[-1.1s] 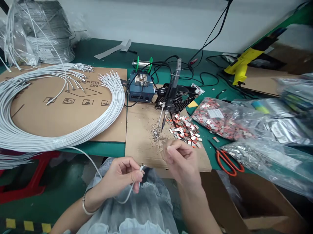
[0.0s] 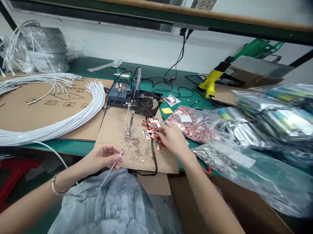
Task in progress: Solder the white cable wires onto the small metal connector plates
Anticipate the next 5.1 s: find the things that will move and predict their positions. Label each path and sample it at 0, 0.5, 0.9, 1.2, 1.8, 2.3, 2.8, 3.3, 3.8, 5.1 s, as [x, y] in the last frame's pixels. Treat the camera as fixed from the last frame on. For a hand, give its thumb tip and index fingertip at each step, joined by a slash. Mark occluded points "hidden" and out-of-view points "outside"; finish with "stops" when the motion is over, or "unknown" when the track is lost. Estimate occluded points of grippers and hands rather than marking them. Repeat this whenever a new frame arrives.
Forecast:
single white cable: [102, 185] [93, 177] [97, 170] [99, 167] [100, 163] [101, 161] [102, 161] [99, 162] stops
small metal and orange connector: hidden [143, 131] [133, 136] [134, 132] stops
left hand: [124, 156]/[120, 156] [128, 135]/[127, 135] stops
right hand: [159, 131]/[158, 132] [143, 136]/[143, 137] [132, 134]/[134, 136] [132, 133]/[132, 132] stops

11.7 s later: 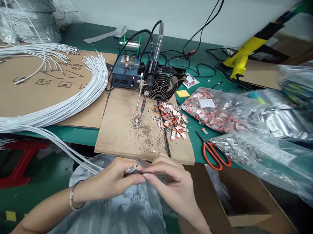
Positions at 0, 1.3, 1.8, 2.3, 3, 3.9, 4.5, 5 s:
small bunch of white cables: [86, 163] [86, 166] [85, 166] [83, 167] [80, 169] [72, 149] [87, 163] [94, 154]
small metal and orange connector: hidden hidden hidden hidden hidden [176, 129] [160, 118] [143, 119]
left hand: [145, 176]/[144, 179] [141, 169]/[134, 175] [142, 174]/[134, 180] [136, 176]/[134, 189] [137, 174]/[130, 179] [122, 164]/[117, 167] [135, 121]/[135, 122] [136, 121]/[139, 122]
right hand: [146, 173]/[144, 174] [142, 164]/[140, 170] [137, 169]/[144, 179] [139, 176]/[137, 180] [144, 168]/[146, 160] [176, 131]/[174, 129] [160, 120]/[159, 123] [141, 118]/[143, 120]

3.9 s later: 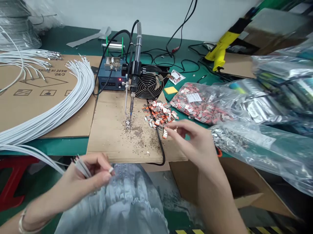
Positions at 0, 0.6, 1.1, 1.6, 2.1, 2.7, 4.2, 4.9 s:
small bunch of white cables: [55, 167] [76, 178] [82, 166] [85, 162] [88, 159] [88, 161] [88, 160] [86, 163]
small metal and orange connector: [165, 128] [149, 119] [133, 121] stops
left hand: [113, 174]/[109, 178] [125, 124]/[125, 126] [126, 124]/[129, 125] [126, 123]/[130, 124] [127, 123]/[130, 124] [126, 123]/[129, 124] [127, 123]/[131, 125] [127, 124]/[128, 127]
right hand: [166, 130]/[163, 129] [149, 120]/[149, 124] [130, 121]/[133, 122] [132, 121]/[133, 120] stops

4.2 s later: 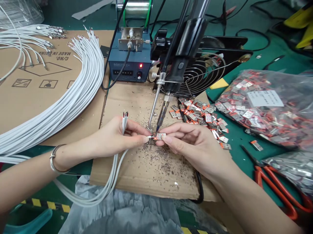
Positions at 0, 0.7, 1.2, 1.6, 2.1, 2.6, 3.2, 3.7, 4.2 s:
small bunch of white cables: [86, 202] [84, 205] [84, 203] [86, 205] [83, 205] [84, 206] [83, 204] [82, 205] outside
small metal and orange connector: [160, 136] [158, 137] [159, 137] [158, 137] [158, 138] [159, 139] [159, 138] [158, 139] [183, 203]
left hand: [148, 139]/[152, 141] [148, 140]/[147, 143] [150, 140]/[149, 144] [148, 139]/[146, 143] [148, 140]/[148, 141] [147, 140]/[148, 142] [148, 140]/[148, 141] [148, 140]/[148, 141] [156, 196]/[158, 189]
right hand: [159, 137]/[159, 133] [157, 138]/[156, 135] [159, 138]/[157, 136] [156, 137]/[156, 135] [157, 138]/[157, 136] [160, 142]/[160, 137] [159, 140]/[158, 136] [158, 141]/[158, 137] [189, 206]/[185, 210]

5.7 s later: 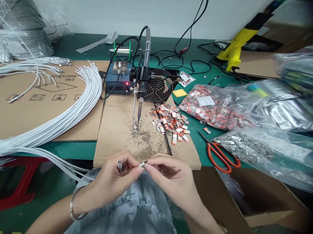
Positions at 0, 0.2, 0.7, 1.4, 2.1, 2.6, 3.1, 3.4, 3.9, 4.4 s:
small bunch of white cables: [76, 174] [78, 173] [76, 177] [75, 179] [78, 180] [79, 177] [81, 178] [81, 179] [83, 178] [78, 172]
orange-handled scissors: [218, 151] [218, 151] [218, 151] [218, 151] [218, 151] [217, 152] [184, 196] [174, 195] [169, 197] [251, 205]
left hand: [143, 166]/[138, 173] [138, 168]/[138, 172] [147, 170]/[138, 176] [147, 173]/[136, 179] [147, 178]/[144, 189] [142, 177]/[147, 173] [143, 178]/[152, 173] [142, 179]/[153, 175] [144, 180]/[155, 174] [130, 186]/[142, 184]
right hand: [145, 167]/[143, 168] [146, 165]/[142, 167] [147, 166]/[146, 167] [145, 165]/[145, 176] [148, 176]/[150, 179] [218, 159]/[223, 155] [184, 197]/[177, 183] [173, 202]/[171, 201] [164, 200]/[163, 197] [229, 182]/[234, 203]

